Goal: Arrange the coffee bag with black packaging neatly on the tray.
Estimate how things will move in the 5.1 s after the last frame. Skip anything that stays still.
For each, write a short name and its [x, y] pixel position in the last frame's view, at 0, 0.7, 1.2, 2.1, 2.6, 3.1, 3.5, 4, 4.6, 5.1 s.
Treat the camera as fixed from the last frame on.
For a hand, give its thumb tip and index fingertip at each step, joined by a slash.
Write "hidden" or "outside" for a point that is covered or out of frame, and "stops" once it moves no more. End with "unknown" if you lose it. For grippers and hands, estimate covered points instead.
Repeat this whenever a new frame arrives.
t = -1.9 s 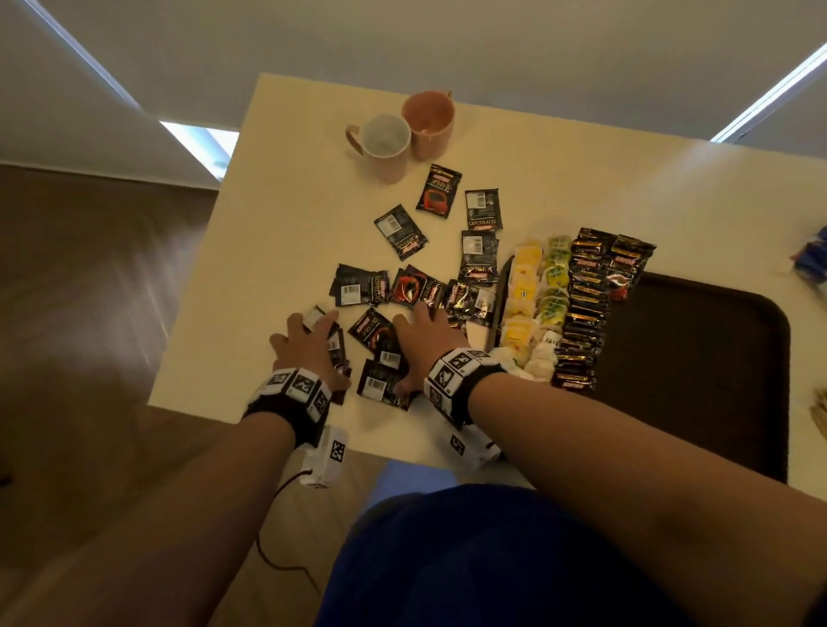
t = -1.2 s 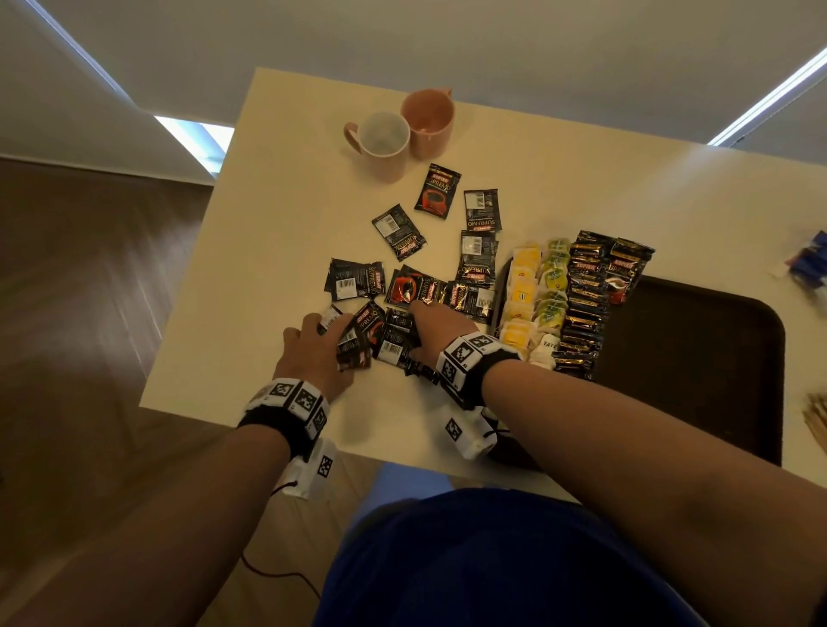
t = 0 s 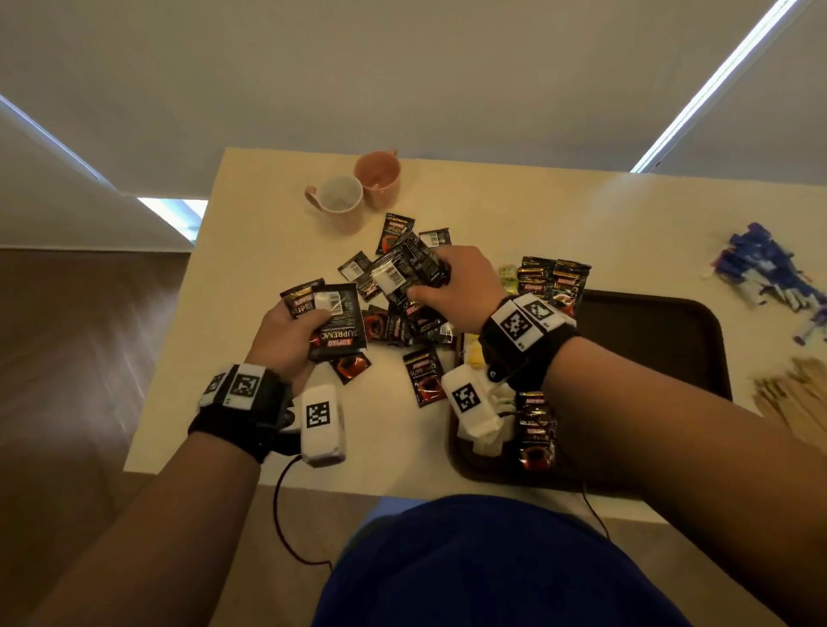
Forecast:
bunch of black coffee sachets: [328, 318] [377, 317] [380, 324] [398, 316] [394, 308] [392, 304] [398, 308] [392, 297] [409, 297] [403, 282]
small bunch of black coffee sachets: [408, 269] [429, 297] [425, 328] [428, 296] [428, 301] [421, 287] [445, 269] [447, 281] [469, 295] [472, 263]
left hand: [327, 314]/[325, 297] [382, 306]/[387, 297] [371, 294]/[380, 309] [401, 281]/[408, 293] [417, 303]/[407, 287] [397, 301]/[400, 287] [400, 300]/[397, 275] [413, 291]/[398, 270] [427, 296]/[413, 272] [421, 276]/[402, 258]
right hand: [405, 287]/[415, 276] [429, 320]/[433, 307] [432, 328]/[415, 318] [442, 313]/[435, 303] [423, 337]/[408, 294] [425, 291]/[405, 264] [459, 267]/[446, 245] [456, 271]/[451, 261] [463, 280]/[478, 251] [483, 262]/[487, 260]

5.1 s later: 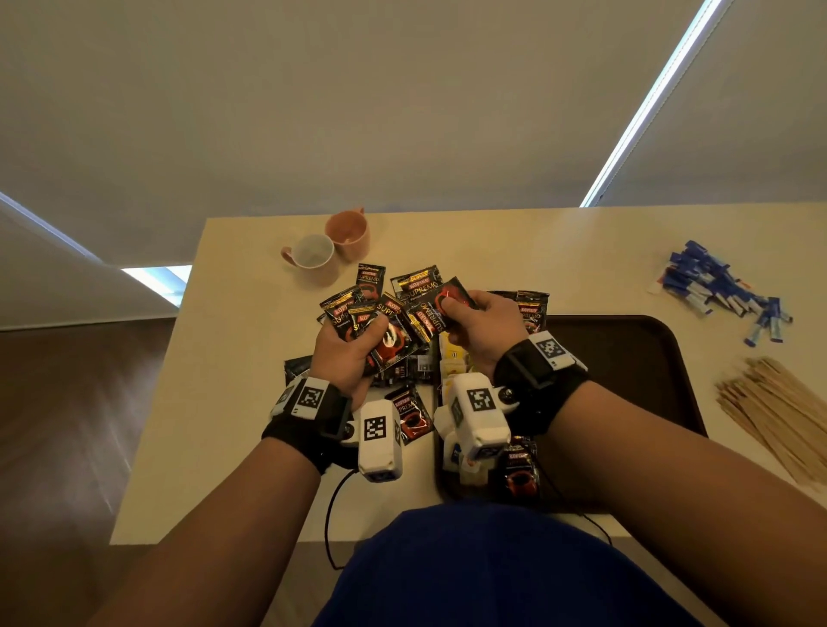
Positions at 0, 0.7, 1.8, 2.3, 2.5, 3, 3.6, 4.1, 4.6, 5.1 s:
bunch of black coffee sachets: [372, 326] [367, 320] [383, 320] [383, 318] [389, 317] [392, 316] [392, 314] [391, 317] [386, 308] [386, 319]
small bunch of black coffee sachets: [433, 303] [426, 327] hidden hidden hidden hidden hidden hidden hidden hidden
left hand: [387, 319]/[370, 304] [381, 316]/[364, 298] [372, 297]/[373, 291] [391, 308]/[394, 297] [413, 317]/[404, 299] [424, 326]/[410, 300] [419, 321]/[407, 301] [383, 293]/[407, 291] [412, 303]/[413, 288] [416, 320]/[410, 301]
right hand: [442, 301]/[446, 299] [429, 318]/[429, 314] [421, 310]/[430, 310] [416, 302]/[423, 298] [413, 300]/[421, 297] [419, 295]/[427, 293] [414, 292]/[424, 292] [408, 305]/[421, 299] [406, 304]/[408, 280] [416, 293]/[405, 269]

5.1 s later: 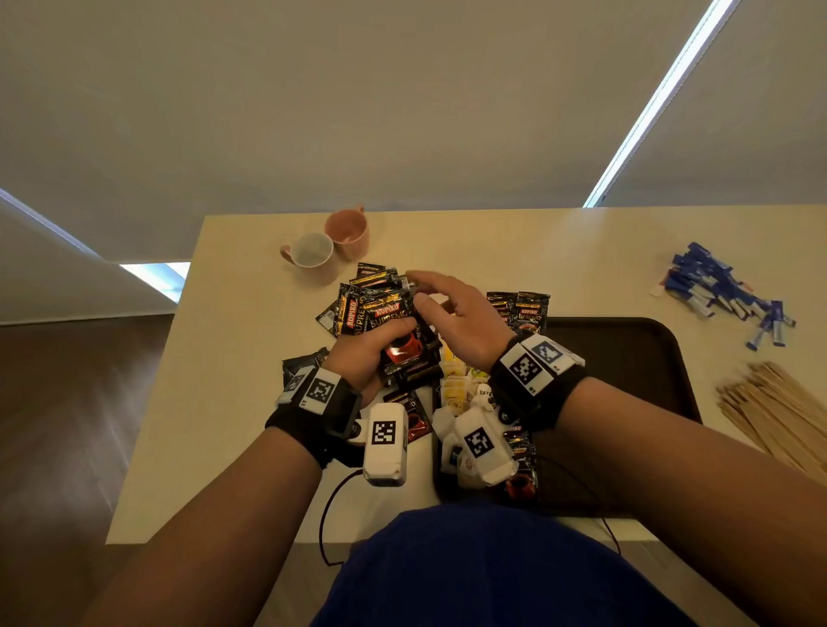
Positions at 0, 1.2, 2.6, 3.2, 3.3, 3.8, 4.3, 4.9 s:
bunch of black coffee sachets: [385, 321] [406, 341] [399, 336] [399, 337] [404, 331] [421, 340] [443, 347] [460, 345]
black coffee sachet: hidden hidden hidden hidden hidden [511, 309] [547, 350] [533, 335]
left hand: [415, 322]/[410, 302] [438, 337]/[425, 317] [424, 338]/[409, 314] [424, 326]/[424, 316] [432, 321]/[425, 311] [435, 336]/[429, 326] [456, 342]/[449, 330] [484, 335]/[458, 330]
right hand: [416, 295]/[404, 270] [390, 293]/[388, 294] [404, 383]/[388, 270] [401, 340]/[425, 264] [406, 339]/[426, 277] [508, 313]/[500, 306] [557, 349]/[559, 340] [543, 328]/[549, 327]

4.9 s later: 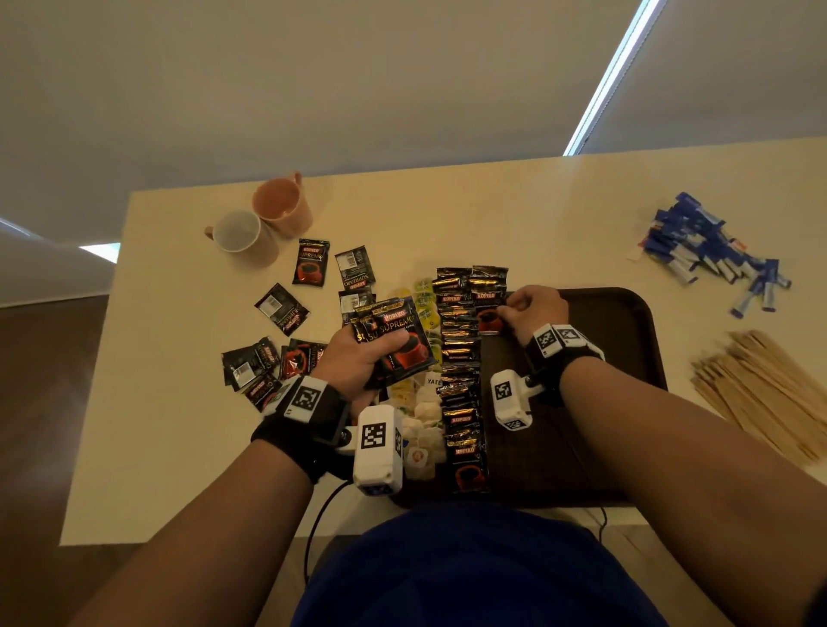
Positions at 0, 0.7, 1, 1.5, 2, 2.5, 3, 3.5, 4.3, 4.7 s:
bunch of black coffee sachets: [392, 340] [405, 344] [414, 340] [406, 346] [405, 345] [412, 342] stops
black coffee sachet: hidden [437, 336] [491, 314] [498, 321] [492, 321] hidden hidden hidden hidden hidden
black coffee sachet: hidden hidden hidden hidden hidden [437, 343] [496, 337] [492, 323] stops
left hand: [411, 332]/[395, 319] [440, 331]/[424, 327] [425, 343]/[406, 332] [414, 351]/[403, 339] [415, 349]/[399, 337] [439, 345]/[412, 333] [434, 345]/[399, 334] [429, 346]/[402, 334] [427, 344]/[397, 334] [444, 347]/[429, 331]
right hand: [501, 306]/[508, 304] [448, 338]/[451, 332] [501, 319]/[508, 313] [505, 324]/[512, 318] [501, 322]/[509, 317] [461, 317]/[460, 328] [497, 350]/[513, 335] [496, 331]/[511, 323] [498, 329]/[514, 321] [452, 327]/[454, 337]

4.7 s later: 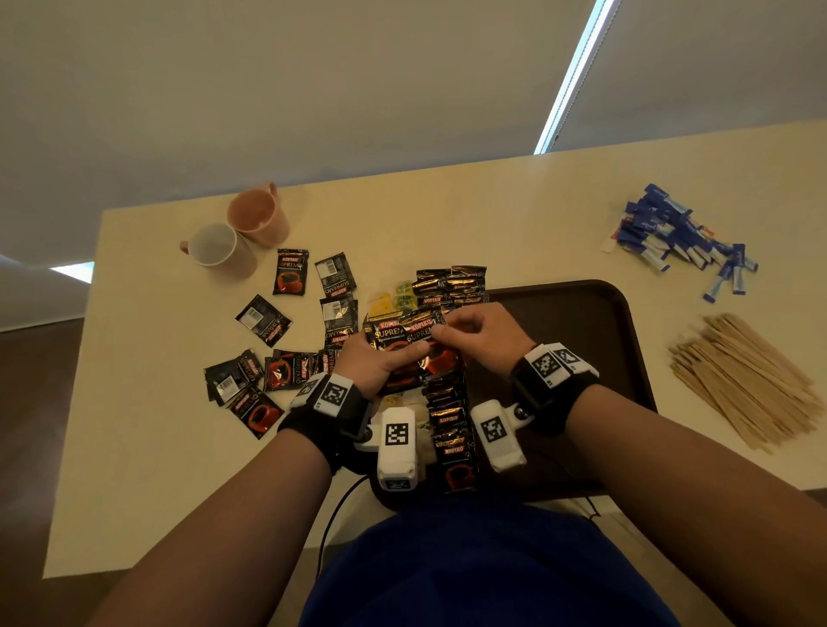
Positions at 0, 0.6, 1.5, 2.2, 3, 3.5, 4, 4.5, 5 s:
black coffee sachet: [432, 343] [503, 330] [474, 327] hidden hidden hidden hidden hidden hidden
black coffee sachet: hidden hidden hidden [432, 339] [478, 332] [477, 330] [476, 329] hidden hidden
black coffee sachet: hidden hidden hidden hidden hidden hidden [409, 352] [444, 346] [485, 340]
left hand: [426, 347]/[411, 333] [410, 356]/[407, 338] [405, 354]/[398, 340] [418, 350]/[414, 336] [402, 363]/[397, 340] [403, 362]/[399, 339] [411, 357]/[397, 341] [398, 362]/[403, 342] [406, 364]/[402, 344]
right hand: [433, 328]/[436, 338] [505, 324]/[494, 319] [485, 321]/[494, 311] [439, 342]/[442, 334] [485, 335]/[494, 326] [482, 333]/[495, 324] [499, 322]/[506, 316] [455, 343]/[458, 338] [494, 338]/[499, 327]

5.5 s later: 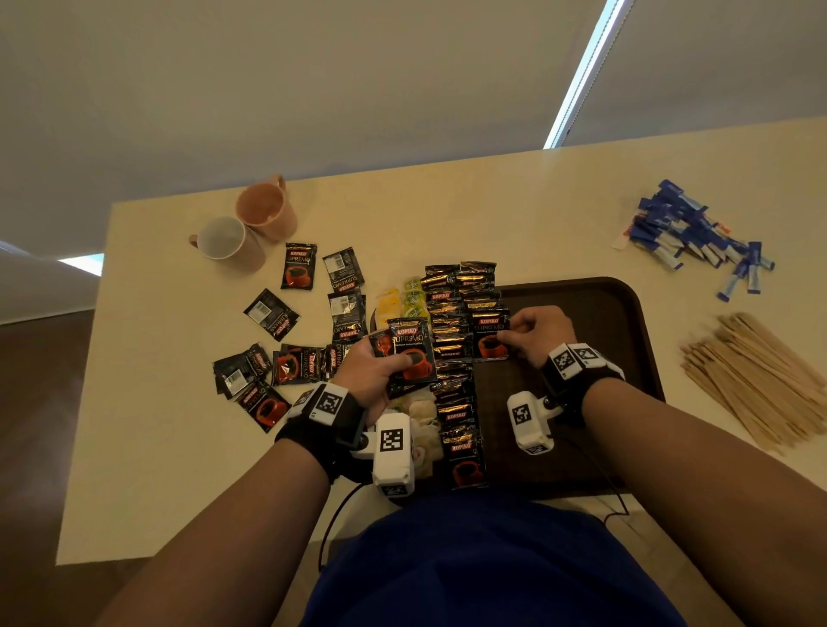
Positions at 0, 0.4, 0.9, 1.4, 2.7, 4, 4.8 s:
bunch of black coffee sachets: [406, 352] [405, 352] [405, 358] [389, 365] [420, 369] [412, 353] [416, 348]
black coffee sachet: hidden hidden hidden [426, 353] [490, 344] hidden [495, 350]
black coffee sachet: hidden hidden hidden hidden hidden [460, 354] [461, 335]
left hand: [412, 362]/[406, 342] [411, 362]/[406, 341] [411, 367]/[401, 346] [421, 362]/[406, 350] [425, 383]/[428, 352] [435, 344]/[431, 339] [443, 343]/[434, 334]
right hand: [499, 333]/[506, 329] [494, 333]/[507, 321] [507, 333]/[516, 324] [431, 353]/[436, 363] [506, 345]/[509, 343] [475, 373]/[479, 362] [477, 328]/[478, 322]

